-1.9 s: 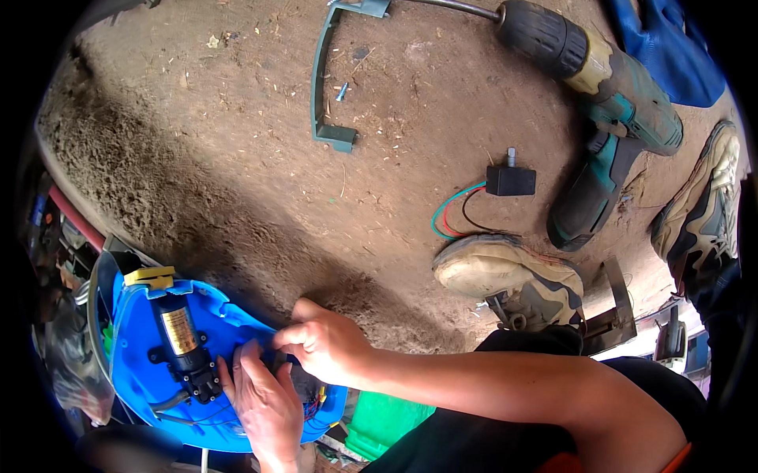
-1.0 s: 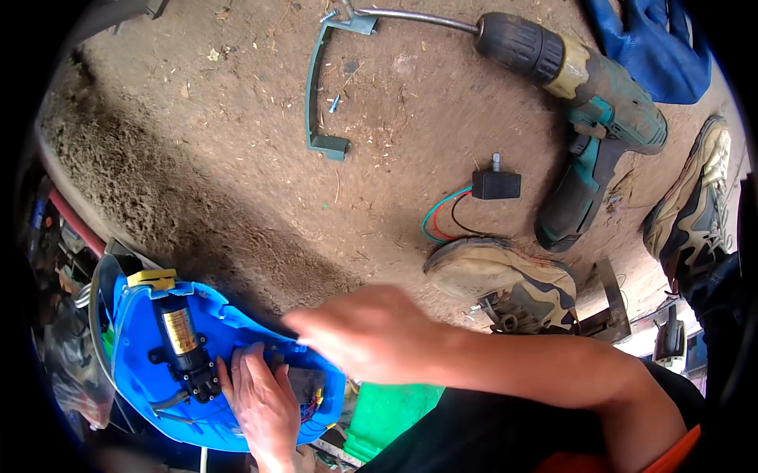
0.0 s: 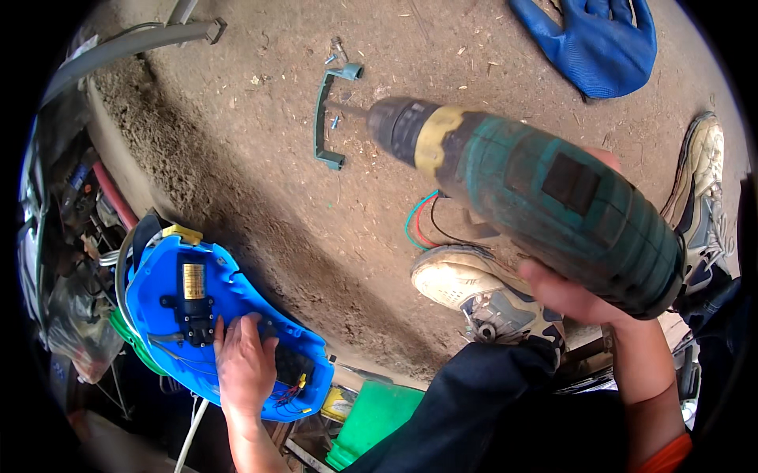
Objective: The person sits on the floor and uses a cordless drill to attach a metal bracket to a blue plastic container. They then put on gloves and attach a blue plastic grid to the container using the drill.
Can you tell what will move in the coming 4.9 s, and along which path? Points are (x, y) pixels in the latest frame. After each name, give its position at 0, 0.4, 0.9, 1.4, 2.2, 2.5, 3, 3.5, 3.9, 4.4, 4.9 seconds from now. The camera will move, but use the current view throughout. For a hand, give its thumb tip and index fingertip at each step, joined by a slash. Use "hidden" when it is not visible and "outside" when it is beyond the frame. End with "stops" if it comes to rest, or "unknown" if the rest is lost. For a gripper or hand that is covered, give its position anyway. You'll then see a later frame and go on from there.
teal cordless drill: (533, 195) (369, 355) (380, 340) (370, 346) (356, 358) (357, 358) (355, 352) (354, 345) (355, 338) (366, 320) (578, 76)
left hand: (269, 341)/(257, 321) (263, 337)/(259, 317) (267, 341)/(256, 321) (267, 342)/(256, 321) (265, 342)/(254, 327) (264, 348)/(246, 324) (265, 349)/(246, 323) (273, 356)/(259, 328) (271, 363)/(249, 323) (359, 380)/(339, 364) (400, 378)/(380, 368)
right hand: (526, 249)/(537, 187) (384, 389)/(384, 345) (392, 377)/(395, 345) (390, 381)/(392, 352) (376, 385)/(383, 352) (372, 391)/(381, 357) (371, 386)/(383, 356) (373, 377)/(384, 350) (373, 375)/(378, 344) (393, 360)/(379, 330) (578, 123)/(533, 82)

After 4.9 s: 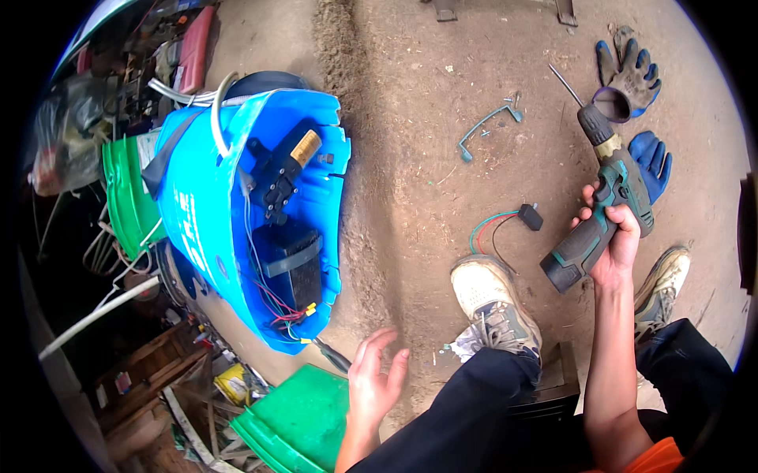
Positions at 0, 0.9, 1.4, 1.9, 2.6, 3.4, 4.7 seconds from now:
red wires with yellow connectors: (294, 315) (294, 315) (294, 315) hidden hidden hidden (289, 334)
left hand: (405, 352)/(393, 336) (283, 383)/(274, 362) (268, 292)/(224, 267) (265, 291)/(224, 266) (270, 296)/(220, 275) (279, 277)/(214, 259) (280, 356)/(298, 326)
right hand: (609, 210)/(595, 184) (306, 296)/(336, 263) (294, 292)/(303, 257) (291, 298)/(310, 268) (292, 307)/(298, 276) (317, 258)/(325, 263) (455, 192)/(457, 194)

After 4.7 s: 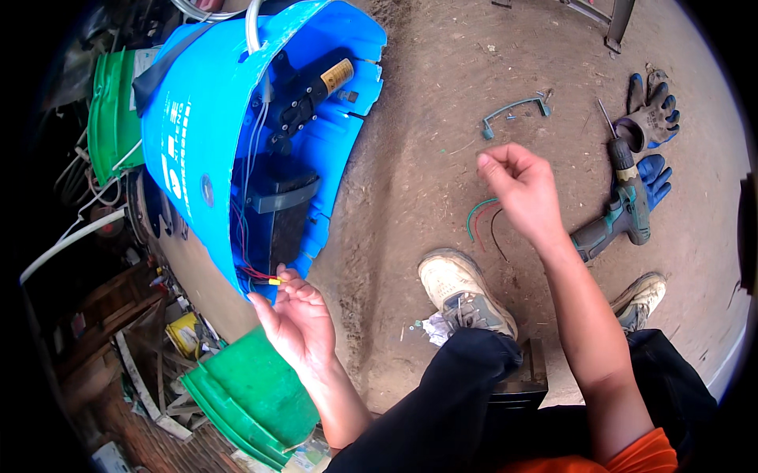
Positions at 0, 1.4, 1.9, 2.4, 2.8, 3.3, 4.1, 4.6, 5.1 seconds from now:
gray-green U-shaped bracket: (513, 105) (513, 105) (513, 105) (513, 105) (505, 108) (371, 234) (279, 262) (284, 253) (283, 251)
left hand: (249, 305)/(274, 272) (285, 316)/(264, 299) (290, 270)/(251, 266) (276, 272)/(238, 271) (279, 275)/(241, 271) (272, 283)/(243, 266) (263, 271)/(238, 264) (258, 266)/(230, 262) (256, 266)/(240, 264)
right hand: (480, 159)/(478, 163) (255, 268)/(254, 267) (252, 259)/(257, 262) (563, 107)/(566, 99) (527, 112)/(518, 102) (388, 244)/(377, 214) (289, 265)/(300, 247) (307, 246)/(310, 231) (479, 187)/(479, 181)

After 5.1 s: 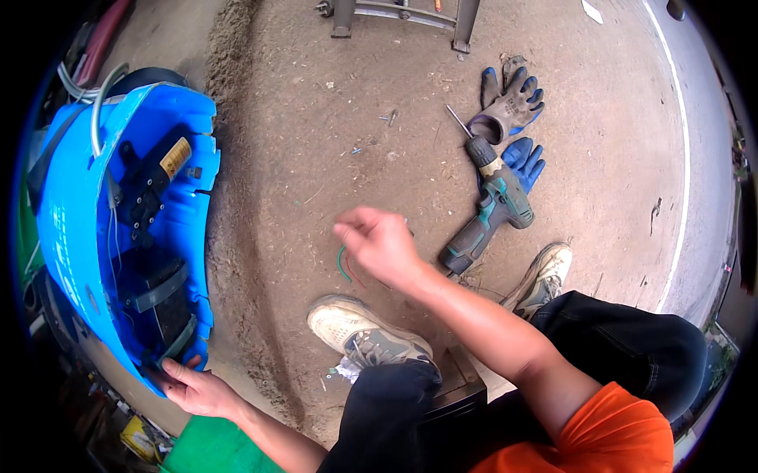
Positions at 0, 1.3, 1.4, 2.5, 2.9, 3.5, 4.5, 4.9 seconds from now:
teal cordless drill: (501, 193) (501, 193) (501, 193) (501, 193) (501, 193) (499, 187) (325, 420) (296, 426)
small silver screw: (355, 150) (170, 348) (168, 352) hidden hidden hidden hidden hidden
left hand: (161, 361)/(148, 361) (171, 357)/(161, 350) (171, 358)/(161, 349) (181, 374)/(176, 357) (178, 355)/(173, 346) (165, 346)/(154, 347) (170, 349)/(163, 349) (168, 348)/(160, 355)
right hand: (339, 229)/(339, 223) (178, 351)/(172, 342) (177, 355)/(170, 345) (172, 377)/(171, 369) (173, 365)/(169, 349) (482, 215)/(495, 230) (332, 415)/(330, 397) (312, 419)/(300, 401)

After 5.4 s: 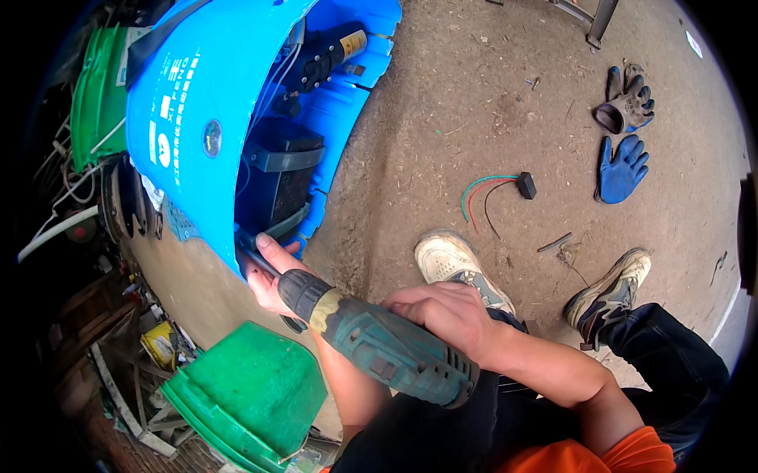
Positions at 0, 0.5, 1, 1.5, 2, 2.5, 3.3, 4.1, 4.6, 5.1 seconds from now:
teal cordless drill: (383, 343) (375, 342) (374, 342) (372, 339) (367, 338) (415, 336) (676, 205) (632, 209) (521, 269) (476, 258)
gray-green U-shaped bracket: (285, 223) (282, 225) (283, 224) (284, 224) (283, 224) (282, 226) hidden hidden (306, 216) (306, 216)
small silver screw: (528, 80) (528, 80) (528, 80) (528, 80) (528, 80) (528, 80) (517, 78) (500, 63) (352, 252) (318, 248)
left hand: (260, 235)/(243, 244) (256, 236)/(237, 244) (254, 233)/(237, 245) (253, 235)/(225, 244) (251, 235)/(224, 248) (267, 243)/(229, 249) (510, 82)/(506, 77) (496, 77)/(490, 73) (321, 253)/(340, 250) (291, 254)/(304, 247)
right hand: (406, 338)/(402, 314) (402, 338)/(397, 318) (396, 335)/(391, 315) (393, 334)/(390, 313) (391, 329)/(388, 310) (435, 328)/(434, 305) (649, 226)/(651, 197) (604, 242)/(608, 207) (535, 300)/(531, 268) (500, 291)/(493, 262)

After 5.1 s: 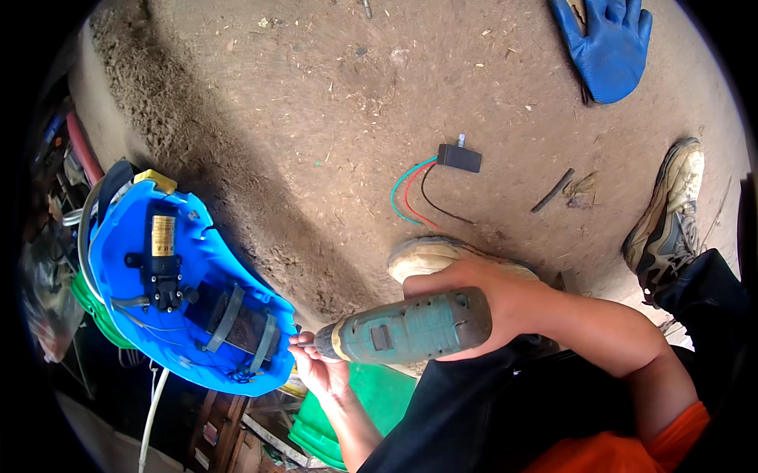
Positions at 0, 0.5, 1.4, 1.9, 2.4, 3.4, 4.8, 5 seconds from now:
teal cordless drill: (400, 331) (364, 345) (380, 329) (380, 324) (377, 322) (426, 213) (386, 329) (384, 330)
small silver screw: (294, 344) (267, 323) hidden hidden hidden hidden hidden hidden
left hand: (286, 349)/(290, 339) (262, 328)/(271, 319) (277, 341)/(267, 325) (276, 330)/(265, 317) (277, 334)/(272, 322) (336, 241)/(331, 237) (280, 335)/(283, 326) (277, 335)/(280, 326)
right hand: (437, 361)/(429, 320) (389, 372)/(396, 338) (393, 364)/(379, 333) (393, 359)/(381, 328) (390, 357)/(380, 328) (411, 280)/(401, 264) (404, 362)/(395, 338) (403, 359)/(396, 335)

